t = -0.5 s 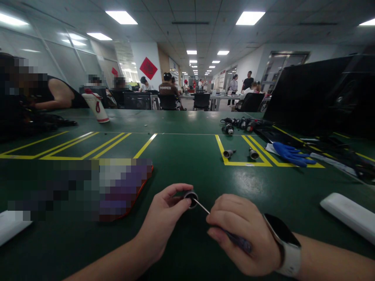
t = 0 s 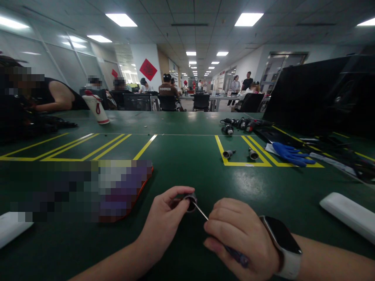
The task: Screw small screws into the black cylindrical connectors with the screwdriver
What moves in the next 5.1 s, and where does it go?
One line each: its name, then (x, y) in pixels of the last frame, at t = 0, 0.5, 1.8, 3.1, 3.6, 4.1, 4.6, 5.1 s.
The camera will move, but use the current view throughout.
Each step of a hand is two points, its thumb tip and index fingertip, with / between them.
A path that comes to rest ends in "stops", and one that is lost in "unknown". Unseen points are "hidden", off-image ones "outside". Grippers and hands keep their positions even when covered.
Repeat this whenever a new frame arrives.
black cylindrical connector: (189, 202) (189, 202) (183, 188) (187, 193) stops
purple-handled screwdriver: (218, 231) (216, 229) (207, 205) (214, 201) (213, 194) (213, 197) stops
left hand: (193, 199)/(197, 191) (193, 198)/(197, 191) (192, 198)/(191, 180) (192, 203)/(195, 187) stops
right hand: (213, 242)/(203, 239) (210, 236)/(202, 238) (204, 211)/(198, 211) (209, 198)/(209, 210) (210, 190)/(211, 201) (208, 195)/(208, 207) (208, 199)/(207, 209) (210, 195)/(209, 206)

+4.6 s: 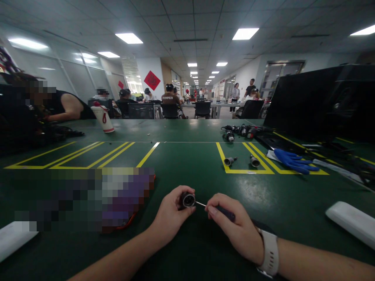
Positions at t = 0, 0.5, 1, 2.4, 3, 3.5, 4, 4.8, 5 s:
left hand: (195, 210)/(195, 194) (194, 209)/(195, 194) (191, 210)/(198, 190) (193, 209)/(196, 191) (191, 202)/(193, 189) (189, 207)/(194, 190) (190, 206)/(194, 189) (192, 204)/(190, 190) (192, 202)/(190, 188)
right hand: (209, 207)/(209, 219) (211, 204)/(211, 215) (214, 208)/(213, 220) (212, 208)/(211, 221) (212, 211)/(212, 225) (209, 214)/(208, 226) stops

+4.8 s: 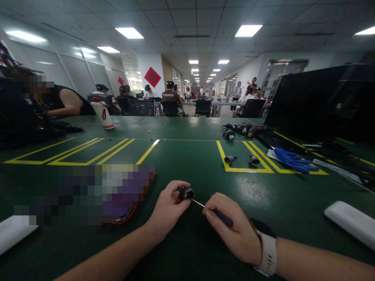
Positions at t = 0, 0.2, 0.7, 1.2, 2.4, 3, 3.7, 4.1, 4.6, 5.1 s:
black cylindrical connector: (187, 194) (186, 193) (182, 189) (183, 191) (187, 196) (187, 196) (187, 208) stops
purple-handled screwdriver: (212, 211) (211, 211) (211, 209) (213, 210) (218, 193) (221, 189) (218, 216) (216, 204) (216, 204) (215, 210)
left hand: (191, 201)/(190, 187) (191, 199)/(190, 186) (188, 195)/(184, 181) (190, 200)/(187, 182) (196, 202)/(190, 191) (194, 203)/(193, 191) (193, 207)/(192, 211) (197, 207)/(192, 210) (194, 207)/(191, 211) (189, 204)/(190, 208)
right hand: (208, 212)/(206, 222) (208, 212)/(207, 221) (208, 210)/(207, 220) (210, 209)/(208, 221) (216, 186)/(216, 194) (223, 182)/(222, 189) (215, 215)/(215, 228) (213, 199)/(213, 208) (213, 198)/(215, 208) (210, 206)/(213, 217)

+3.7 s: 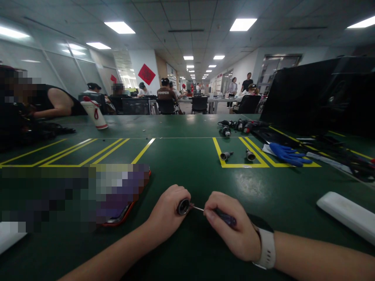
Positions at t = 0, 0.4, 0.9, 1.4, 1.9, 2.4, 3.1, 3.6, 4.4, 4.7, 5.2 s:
black cylindrical connector: (183, 206) (181, 205) (182, 205) (181, 204) (180, 202) (180, 202) (180, 203) (181, 204) (177, 200) stops
purple-handled screwdriver: (212, 213) (210, 201) (210, 201) (210, 207) (209, 202) (209, 198) (208, 200) (209, 203) (206, 201) (205, 199) (205, 198)
left hand: (189, 205)/(188, 209) (192, 205)/(187, 208) (190, 205)/(187, 209) (185, 202)/(185, 206) (187, 202)/(185, 205) (190, 203)/(186, 205) (189, 202)/(185, 206) (185, 203)/(185, 208) (189, 201)/(183, 204) stops
right hand: (209, 213)/(209, 225) (208, 196)/(208, 205) (208, 196)/(209, 205) (205, 203)/(207, 214) (205, 197)/(205, 206) (207, 192)/(207, 199) (206, 194)/(207, 201) (205, 200)/(206, 209) (203, 201)/(202, 208) (203, 197)/(202, 201) (203, 197)/(201, 201)

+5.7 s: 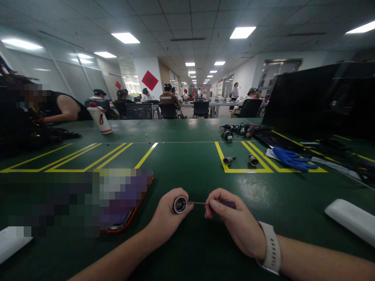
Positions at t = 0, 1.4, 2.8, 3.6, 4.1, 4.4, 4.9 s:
black cylindrical connector: (180, 205) (183, 203) hidden (181, 196) (182, 194) (176, 185) (181, 193)
purple-handled screwdriver: (211, 204) (215, 199) (218, 195) (216, 198) (219, 201) (214, 197) (217, 201)
left hand: (192, 206)/(187, 209) (192, 207)/(189, 202) (184, 209)/(194, 198) (184, 204)/(191, 191) (182, 205)/(188, 188) (182, 193)/(182, 180) (184, 197)/(184, 183)
right hand: (209, 201)/(208, 208) (213, 191)/(214, 198) (215, 188)/(216, 196) (217, 189)/(219, 195) (220, 188)/(228, 197) (218, 184)/(217, 194) (210, 191)/(213, 203)

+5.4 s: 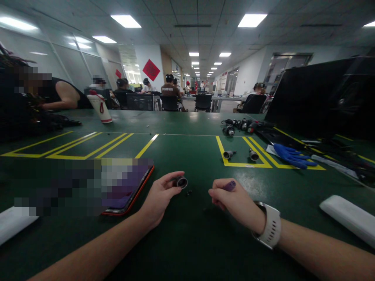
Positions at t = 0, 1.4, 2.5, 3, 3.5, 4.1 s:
purple-handled screwdriver: (221, 195) (202, 205) hidden hidden (241, 230) (208, 190)
left hand: (182, 188)/(184, 173) (185, 189)/(186, 179) stops
right hand: (207, 191)/(214, 203) (196, 212)/(187, 204) unknown

